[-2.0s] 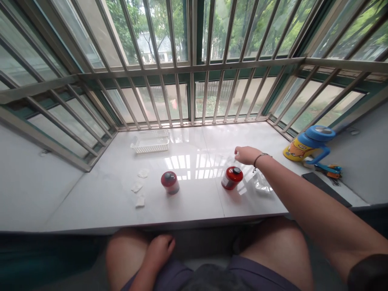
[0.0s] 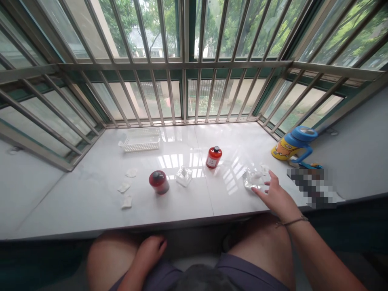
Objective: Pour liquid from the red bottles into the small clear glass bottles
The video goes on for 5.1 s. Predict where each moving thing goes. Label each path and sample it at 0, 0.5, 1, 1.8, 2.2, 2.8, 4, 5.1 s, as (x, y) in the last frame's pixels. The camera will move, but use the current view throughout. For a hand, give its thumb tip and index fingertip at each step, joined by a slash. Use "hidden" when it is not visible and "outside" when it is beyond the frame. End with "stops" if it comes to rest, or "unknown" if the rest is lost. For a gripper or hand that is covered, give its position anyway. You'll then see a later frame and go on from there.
small square clear glass bottle: (184, 177) (184, 177) (184, 177) (201, 192) (202, 195) stops
small square clear glass bottle: (255, 179) (242, 168) (239, 162) stops
clear spray pump top: (184, 172) (184, 172) (184, 172) (202, 187) (204, 188) (202, 191) (204, 190) (214, 190)
left hand: (165, 241)/(165, 248) (188, 225)/(190, 224) (194, 174)/(178, 162) (204, 195)/(203, 187) (207, 200)/(206, 185) (209, 202)/(203, 183) (209, 201)/(199, 190) (208, 201)/(199, 188)
right hand: (253, 185)/(269, 171) (247, 173)/(248, 165) (229, 196)/(227, 185) (205, 194)/(207, 184) (201, 191)/(206, 185) (222, 194)/(223, 186) (213, 199)/(213, 188) (211, 195)/(225, 177)

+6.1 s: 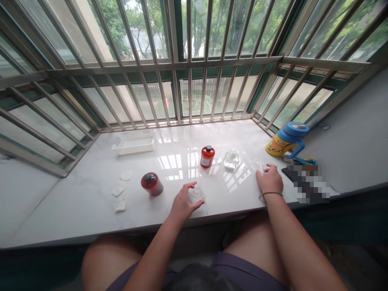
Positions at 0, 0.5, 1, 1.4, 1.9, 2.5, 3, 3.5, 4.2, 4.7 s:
dark red bottle: (152, 184) (152, 184) (152, 184) (152, 183) (168, 191) stops
black bottle cap: (149, 178) (149, 178) (149, 178) (150, 177) (165, 187) (168, 187) (168, 187) stops
left hand: (201, 202)/(195, 187) (203, 208)/(189, 184) (147, 197)/(168, 187) (161, 178)/(148, 170) (176, 188)/(169, 183) (171, 189)/(172, 183) (179, 189)/(167, 182) (172, 189)/(165, 181) stops
right hand: (258, 171)/(266, 165) (251, 174)/(254, 170) (184, 242)/(182, 224) (200, 227)/(196, 223) (190, 218)/(187, 217) (167, 191)/(167, 187) (178, 193)/(168, 181) (166, 193)/(166, 184) (166, 193)/(161, 182) (165, 193)/(166, 185)

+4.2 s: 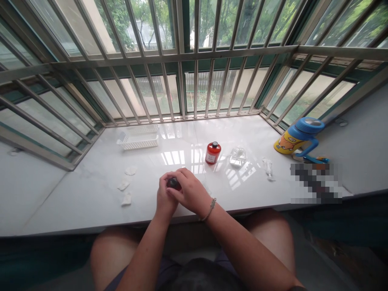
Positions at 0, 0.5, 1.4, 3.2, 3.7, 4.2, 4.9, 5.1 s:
dark red bottle: (173, 187) (172, 186) (175, 186) (199, 241) (202, 220) (211, 221) (215, 220) (222, 213)
black bottle cap: (173, 183) (171, 182) (250, 182) stops
left hand: (180, 186)/(171, 175) (178, 186)/(170, 174) (185, 186)/(175, 176) (210, 283)/(212, 215) (216, 240)/(207, 201) (219, 244)/(213, 201) (219, 243)/(208, 196) (206, 210)/(193, 184)
right hand: (171, 188)/(167, 177) (170, 189)/(171, 181) (242, 179)/(244, 178) outside/(185, 226) (197, 235)/(203, 208) (200, 238)/(210, 209) (204, 239)/(212, 205) (210, 224)/(221, 200)

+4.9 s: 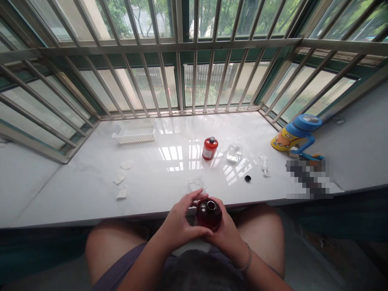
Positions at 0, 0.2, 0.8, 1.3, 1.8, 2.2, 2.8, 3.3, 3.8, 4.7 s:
dark red bottle: (209, 214) (216, 207) (226, 201) (219, 200) (219, 200) (218, 198) stops
small square clear glass bottle: (196, 186) (196, 186) (195, 192) (193, 206) (192, 208) (192, 209) (193, 210) (193, 211) (192, 213) (193, 214)
left hand: (211, 236)/(202, 191) (200, 204)/(189, 178) (198, 201)/(192, 181) (197, 218)/(192, 192) (197, 219)/(190, 192) (196, 220)/(191, 193) (197, 220)/(192, 193) (196, 219)/(192, 192) (196, 221)/(193, 194) (194, 223)/(194, 194)
right hand: (197, 232)/(207, 200) (204, 217)/(216, 195) (214, 208)/(226, 190) (216, 206)/(219, 186) (221, 203)/(215, 185) (223, 201)/(213, 184) (224, 197)/(213, 183) (223, 196)/(211, 183) (221, 199)/(210, 185) (222, 198)/(208, 185)

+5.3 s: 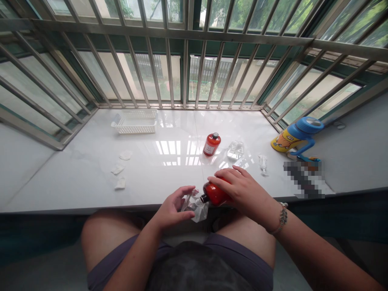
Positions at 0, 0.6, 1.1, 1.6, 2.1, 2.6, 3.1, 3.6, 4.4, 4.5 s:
right hand: (222, 193)/(208, 180) (222, 193)/(208, 181) (220, 194)/(208, 181) (219, 194)/(207, 181) (220, 194)/(208, 181) (220, 194)/(208, 181) (220, 193)/(208, 181) (223, 190)/(209, 180) (224, 188)/(210, 178) (226, 186)/(211, 178)

